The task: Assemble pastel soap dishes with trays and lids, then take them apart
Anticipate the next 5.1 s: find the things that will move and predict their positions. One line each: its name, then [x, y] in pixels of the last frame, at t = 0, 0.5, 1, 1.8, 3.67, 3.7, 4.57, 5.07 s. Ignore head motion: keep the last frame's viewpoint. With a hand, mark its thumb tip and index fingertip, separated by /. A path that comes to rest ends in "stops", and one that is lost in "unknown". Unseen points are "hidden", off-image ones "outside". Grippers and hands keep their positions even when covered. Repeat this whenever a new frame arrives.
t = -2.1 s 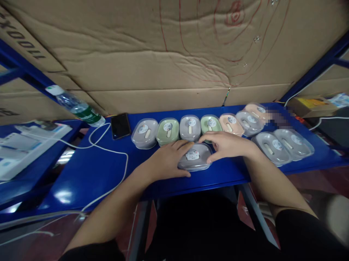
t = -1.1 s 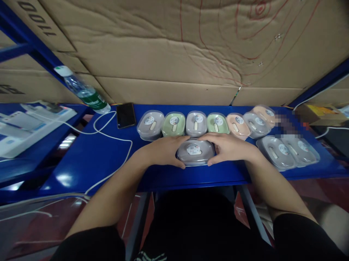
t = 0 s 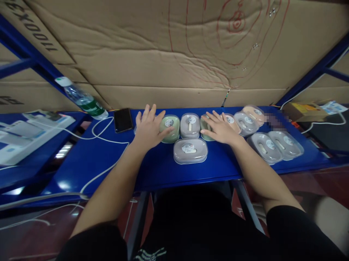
clear soap dish lid with sticker: [190, 149] [190, 149] [190, 149] [190, 149] [153, 109] [154, 109] [157, 113] [156, 112]
gray-purple soap dish base: [190, 154] [190, 154] [190, 154] [190, 154] [190, 152] [190, 152] [188, 151] [184, 145]
left hand: [172, 126]/[164, 112] [171, 130]/[163, 119] [171, 130]/[164, 119] [176, 130]/[171, 116] [146, 104]/[144, 113] [147, 105]/[144, 113] [158, 104]/[146, 112] [189, 151]/[190, 131]
right hand: [200, 131]/[201, 117] [199, 134]/[200, 119] [200, 134]/[201, 118] [200, 130]/[199, 120] [192, 148]/[188, 135] [192, 149]/[187, 136] [194, 161]/[187, 155] [190, 153]/[188, 152]

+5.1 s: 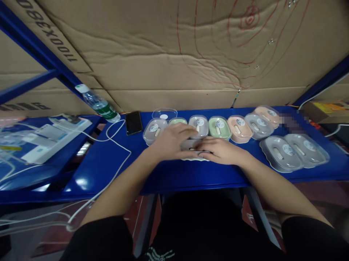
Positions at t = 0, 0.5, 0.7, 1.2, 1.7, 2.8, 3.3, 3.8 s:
gray-purple soap dish base: [192, 149] [196, 159] [196, 159] [201, 141] [197, 135] [158, 117] [160, 117] [168, 118]
cream drain tray: hidden [194, 156] [194, 157] [210, 143] [207, 137] [184, 108] [188, 114] hidden
left hand: [198, 156]/[198, 134] [197, 179]/[203, 143] [195, 173]/[202, 143] [197, 165]/[195, 123] [201, 160]/[183, 116] [173, 138]/[149, 108] [175, 137]/[149, 107] [189, 137]/[162, 104]
right hand: [199, 157]/[196, 156] [201, 166]/[203, 164] [200, 168]/[205, 163] [215, 156]/[215, 117] [196, 159]/[200, 110] [188, 116]/[185, 108] [186, 107]/[184, 106] [174, 128]/[174, 128]

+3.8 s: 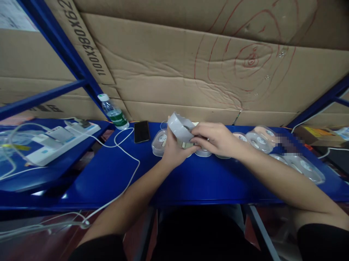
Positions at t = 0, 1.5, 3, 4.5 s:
clear soap dish lid with sticker: [173, 126] [173, 126] [173, 126] [173, 116]
gray-purple soap dish base: [182, 130] [220, 127] stops
clear soap dish lid with sticker: [279, 159] [279, 159] [254, 174] hidden
gray-purple soap dish base: hidden hidden [253, 178] [145, 117]
left hand: [199, 148]/[177, 117] [193, 125]/[183, 123] [207, 156]/[205, 141] [146, 113]/[151, 115]
right hand: [192, 140]/[190, 140] [222, 132]/[218, 129] [253, 186]/[249, 164] [175, 107]/[174, 108]

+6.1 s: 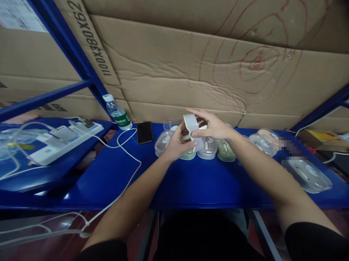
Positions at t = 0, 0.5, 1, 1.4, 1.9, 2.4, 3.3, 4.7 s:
gray-purple soap dish base: [193, 130] [230, 120] [223, 127] stops
cream drain tray: [187, 135] [200, 115] [204, 128] stops
clear soap dish lid with sticker: [308, 173] [308, 173] [308, 173] [308, 173] [308, 173] [308, 173] [286, 171] [196, 106]
gray-purple soap dish base: [306, 178] [306, 178] [306, 178] [306, 178] [306, 178] [306, 178] [285, 175] [194, 136]
left hand: [197, 144]/[192, 121] [196, 129]/[198, 115] [196, 129]/[197, 129] [197, 134]/[197, 133] [197, 134]/[197, 133] [203, 126]/[203, 124] [209, 159]/[206, 158] [195, 134]/[196, 124]
right hand: [191, 137]/[184, 111] [230, 123]/[238, 112] [228, 133]/[229, 128] [228, 134]/[231, 132] [228, 134]/[232, 133] [236, 130]/[236, 126] [281, 178]/[283, 159] [204, 104]/[204, 99]

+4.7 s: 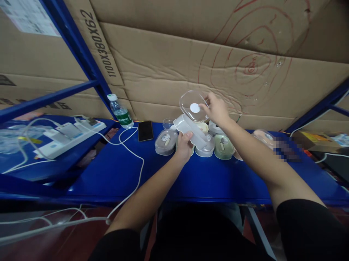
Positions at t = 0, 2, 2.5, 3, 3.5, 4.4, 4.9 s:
clear soap dish lid with sticker: [194, 106] [173, 124] stops
gray-purple soap dish base: [191, 133] [191, 131] [189, 126] [212, 134] [245, 122] [236, 121] [228, 124]
cream drain tray: hidden hidden [186, 128] [198, 133] [202, 120] [200, 127] [200, 127]
left hand: [192, 131]/[193, 123] [201, 137]/[193, 122] [200, 134]/[189, 120] [206, 144]/[200, 124] [204, 129]/[205, 113] [196, 131]/[202, 130] [198, 128]/[199, 124]

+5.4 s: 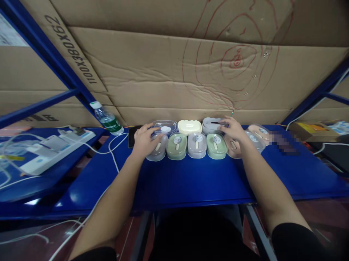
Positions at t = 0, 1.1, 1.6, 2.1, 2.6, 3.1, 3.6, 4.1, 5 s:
left hand: [161, 134]/[160, 129] [154, 131]/[154, 129] [155, 131]/[154, 129] [158, 131]/[157, 127] [158, 132]/[157, 130] [159, 131]/[157, 130] [161, 133]/[156, 131] [162, 156]/[156, 135] unknown

